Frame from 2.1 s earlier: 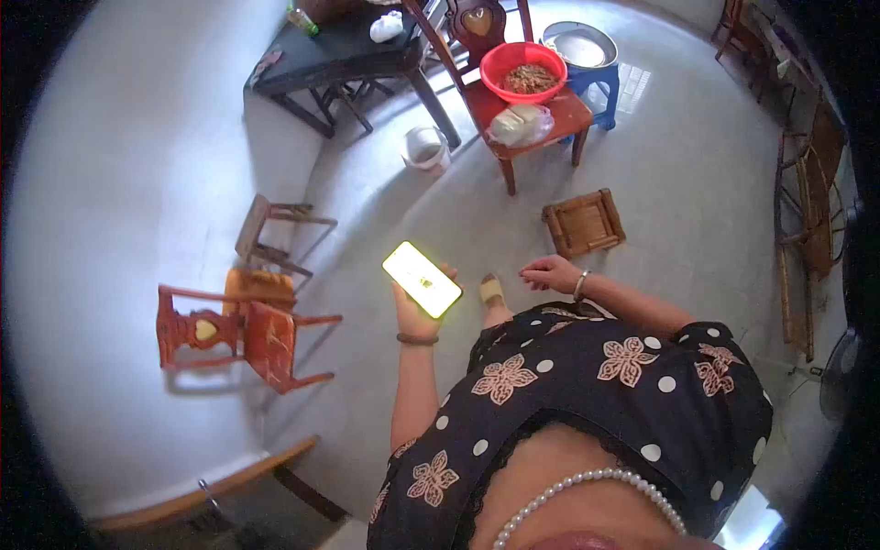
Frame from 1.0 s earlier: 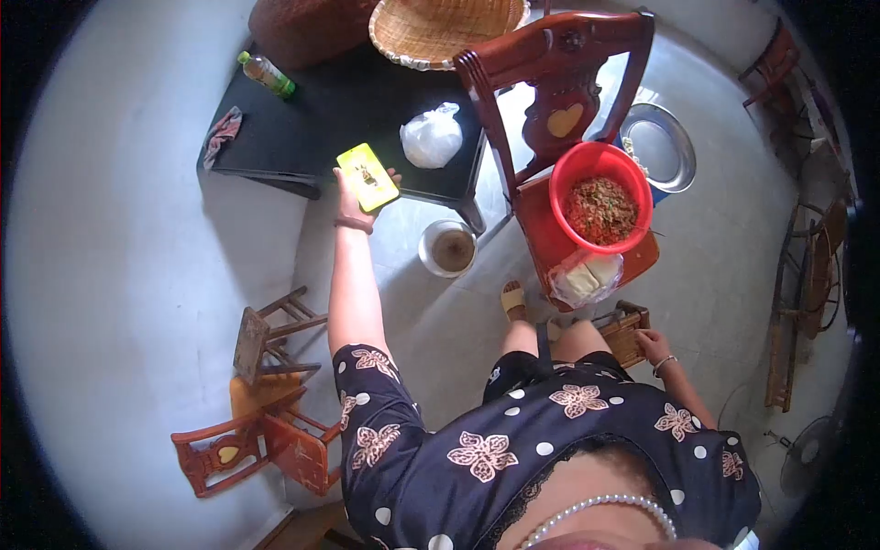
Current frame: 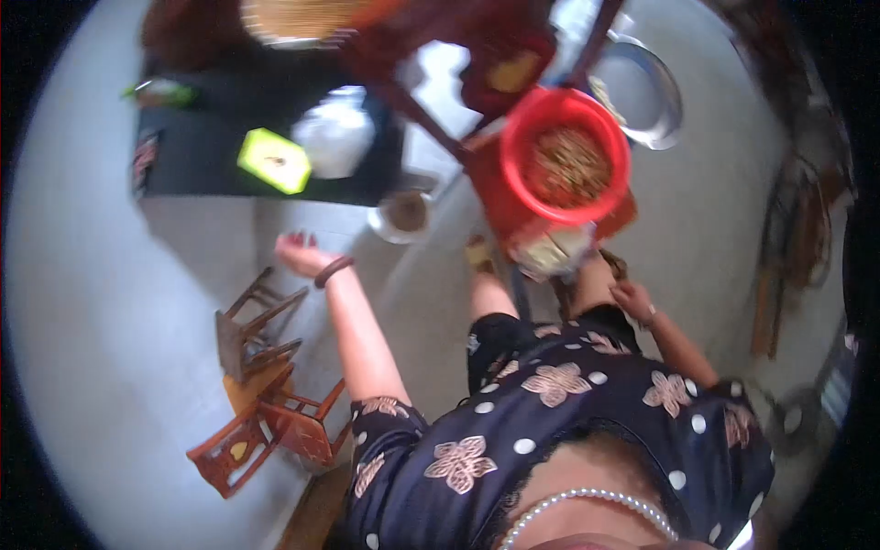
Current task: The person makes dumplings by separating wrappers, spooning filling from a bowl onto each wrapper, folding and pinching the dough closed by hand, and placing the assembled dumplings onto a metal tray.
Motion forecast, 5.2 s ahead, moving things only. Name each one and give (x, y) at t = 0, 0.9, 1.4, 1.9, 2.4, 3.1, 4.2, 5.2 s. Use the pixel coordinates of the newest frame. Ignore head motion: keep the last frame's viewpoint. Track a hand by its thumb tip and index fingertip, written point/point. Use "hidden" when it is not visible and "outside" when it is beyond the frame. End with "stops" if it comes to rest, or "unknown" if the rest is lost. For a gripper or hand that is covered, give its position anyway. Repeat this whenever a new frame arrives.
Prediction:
left hand: (277, 242)/(287, 235) (469, 187)/(471, 186) (497, 247)/(495, 239) (521, 305)/(520, 296) (511, 295)/(512, 288) (543, 274)/(546, 267) (560, 282)/(558, 273) (570, 282)/(566, 275)
right hand: (612, 293)/(612, 289) (615, 212)/(609, 202) (600, 220)/(602, 214) (556, 248)/(550, 245) (538, 252)/(534, 249) (557, 259)/(555, 257) (570, 272)/(568, 267) (573, 267)/(571, 264)

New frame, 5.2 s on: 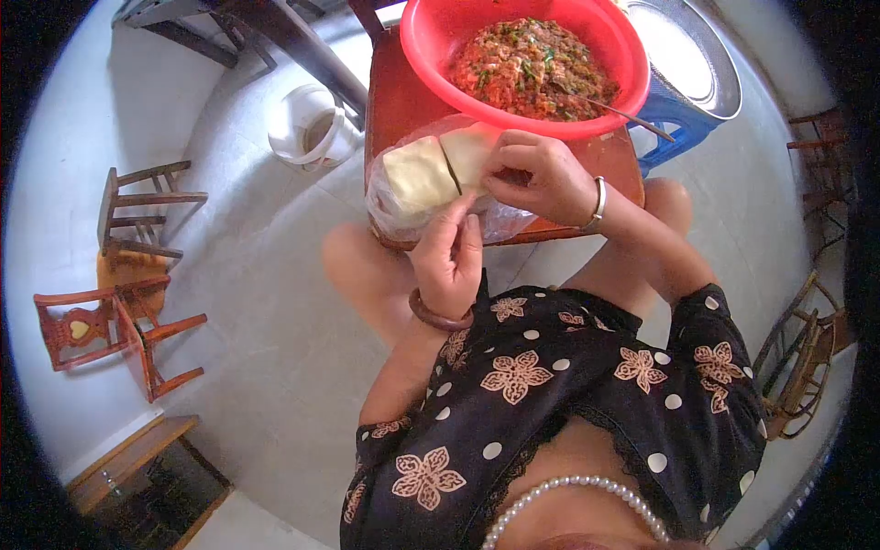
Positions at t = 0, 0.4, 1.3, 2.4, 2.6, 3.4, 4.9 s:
metal spoon: (619, 113) (619, 113) (608, 121) (593, 110) (588, 124) (603, 135) (599, 146)
square dumpling wrapper: (470, 155) (495, 151) (516, 221) (542, 238) (543, 243) (532, 241) (483, 188)
left hand: (475, 217)/(470, 194) (462, 215)/(466, 200) (521, 207)/(534, 187) (534, 213)/(550, 202) (530, 217)/(548, 209) (515, 216)/(538, 206) (444, 173)/(482, 158)
right hand: (494, 185)/(494, 177) (514, 132)/(516, 125) (628, 158)/(622, 148) (623, 135)/(618, 126) (616, 144)/(610, 140) (636, 111)/(618, 138) (651, 158)/(626, 157)

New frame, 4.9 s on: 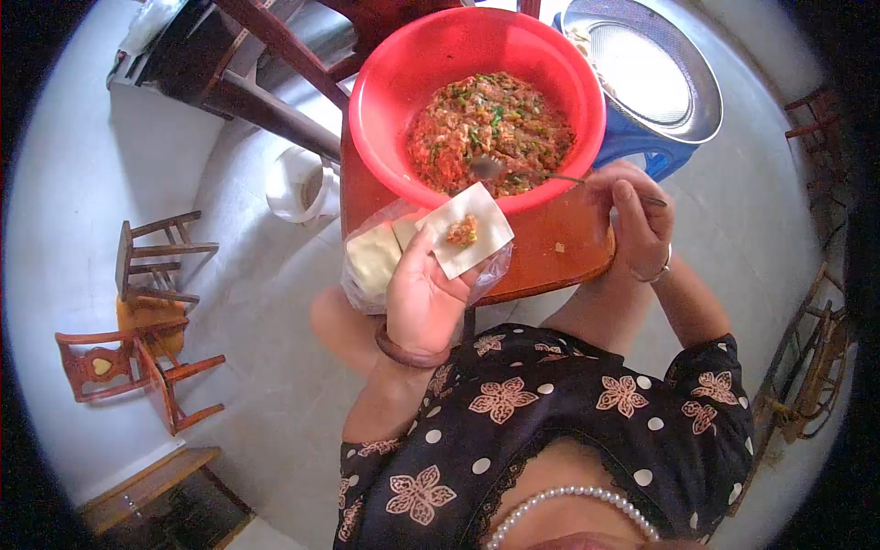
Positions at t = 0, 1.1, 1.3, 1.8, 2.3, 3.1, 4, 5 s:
square dumpling wrapper: (465, 231) (510, 257) (511, 264) (519, 261) (535, 258) (547, 265) (643, 209) outside
left hand: (422, 226)/(457, 206) (495, 254)/(517, 242) (498, 256)/(517, 248) (518, 266)/(521, 249) (525, 271)/(526, 259) (539, 265)/(540, 257) (558, 267)/(564, 249) (564, 299)/(574, 284)
right hand: (617, 182)/(591, 187) (530, 271)/(527, 235) (526, 277)/(526, 250) (530, 272)/(531, 257) (543, 260)/(547, 248) (551, 277)/(555, 267) (650, 208)/(653, 204) outside

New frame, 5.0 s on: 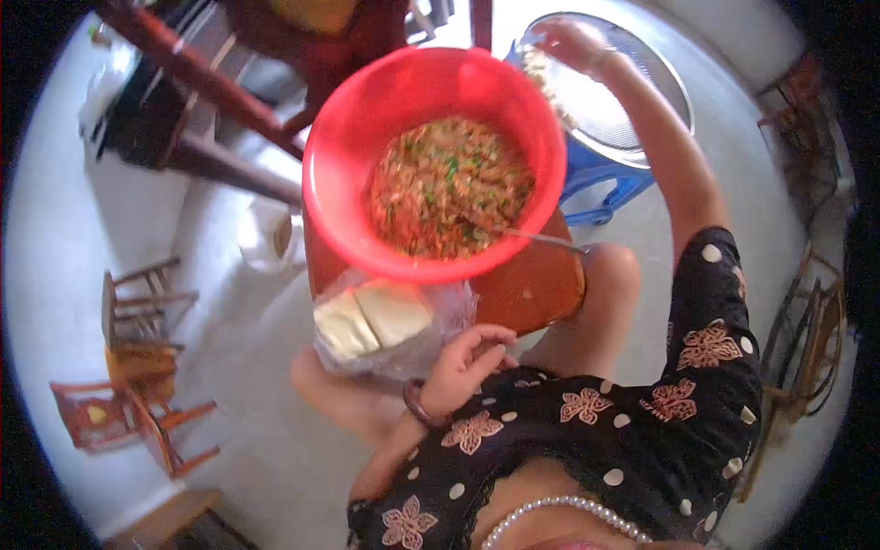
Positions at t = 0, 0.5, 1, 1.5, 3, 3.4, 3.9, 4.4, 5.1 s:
metal spoon: (529, 235) (529, 235) (529, 235) (529, 235) (529, 235) (529, 235) (511, 213) hidden hidden
square dumpling wrapper: hidden (393, 308) (393, 308) (389, 303) (379, 291) (443, 337) (458, 327) (454, 315) (456, 322)
left hand: (499, 351)/(509, 335) (379, 345)/(387, 343) (376, 347)/(385, 344) (402, 337)/(410, 330) (288, 293)/(327, 239) (438, 314)/(464, 304) (451, 324)/(480, 310) stops
right hand: (534, 43)/(527, 34) (500, 313)/(488, 301) (432, 310)/(422, 304) (426, 307)/(422, 304) (389, 250)/(384, 245) (489, 282)/(493, 272) (525, 226)/(521, 209) (495, 254)/(501, 240) (511, 254)/(494, 244)

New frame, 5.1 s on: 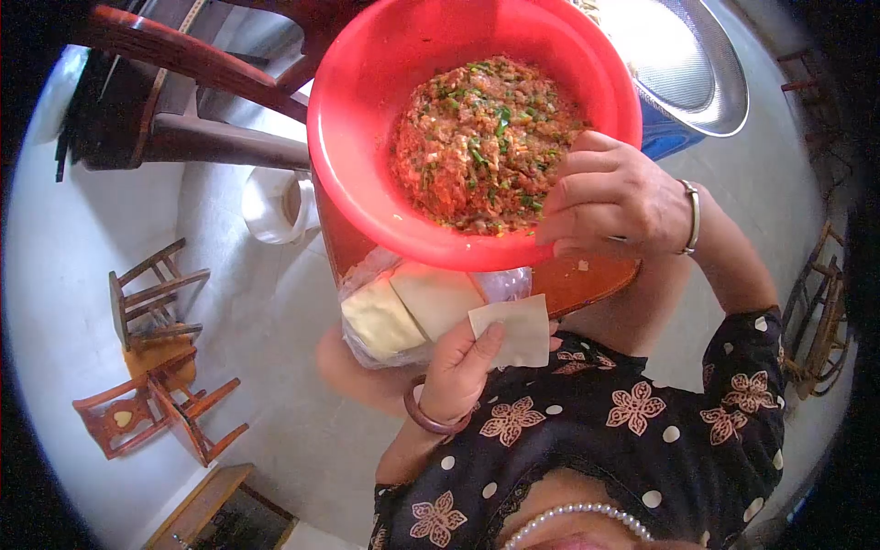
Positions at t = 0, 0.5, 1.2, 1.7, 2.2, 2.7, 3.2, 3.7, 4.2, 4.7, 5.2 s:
metal spoon: hidden hidden (562, 199) (541, 302) (543, 307) (544, 314) (577, 179) (584, 172) stops
square dumpling wrapper: (510, 331) (510, 330) (495, 304) (494, 300) (488, 307) (480, 309) (495, 305) (509, 301) (506, 305) (531, 310) (536, 301)
left hand: (496, 324)/(529, 307) (498, 322)/(530, 303) (489, 302)/(506, 267) (487, 320)/(503, 255) (481, 333)/(500, 268) (474, 328)/(489, 272) (489, 328)/(501, 266) (488, 287)/(508, 262) (509, 306)/(517, 277) (528, 314)/(530, 293) (518, 312)/(521, 298)
right hand: (576, 249)/(558, 236) (572, 262)/(565, 250) (607, 161)/(590, 190) (603, 330)/(588, 317) (606, 325)/(578, 330) (612, 326)/(583, 332) (606, 180)/(590, 170) (558, 284)/(560, 258) (534, 303)/(532, 292) (549, 308)/(549, 300) (547, 304)/(545, 294)

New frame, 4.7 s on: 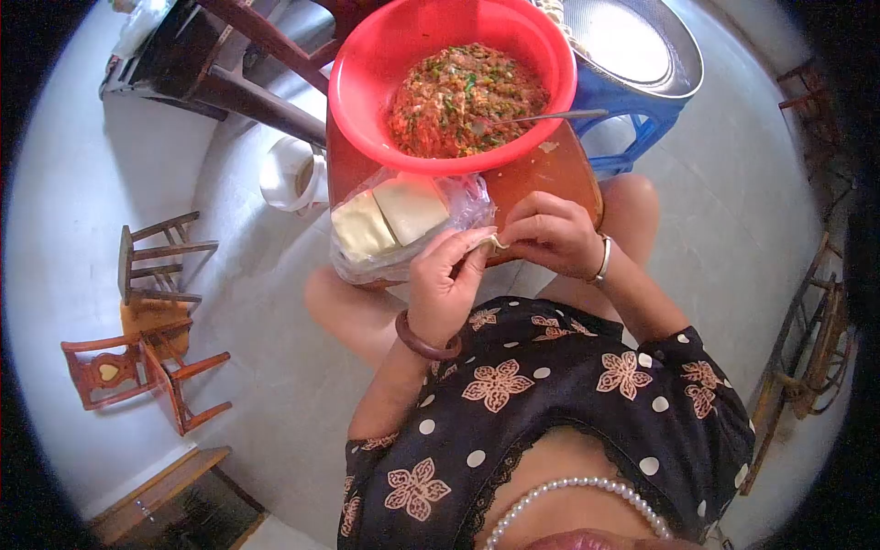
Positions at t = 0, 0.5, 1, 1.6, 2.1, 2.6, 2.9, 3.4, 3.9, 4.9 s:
square dumpling wrapper: (488, 242) (495, 236) (504, 230) (498, 229) (500, 232) (502, 240) (505, 235) (524, 238) outside hidden
left hand: (485, 245)/(487, 223) (478, 248)/(478, 228) (492, 245)/(485, 214) (485, 235)/(482, 216) (487, 238)/(481, 222) (492, 244)/(493, 233) (490, 240)/(494, 233) (506, 235)/(510, 231) (475, 263)/(490, 249) (379, 277)/(387, 258)
right hand: (509, 245)/(505, 230) (509, 243)/(505, 229) (505, 238)/(500, 218) (506, 243)/(499, 217) (506, 239)/(503, 222) (511, 255)/(521, 239) (509, 250)/(506, 228) (525, 246)/(526, 236) outside outside

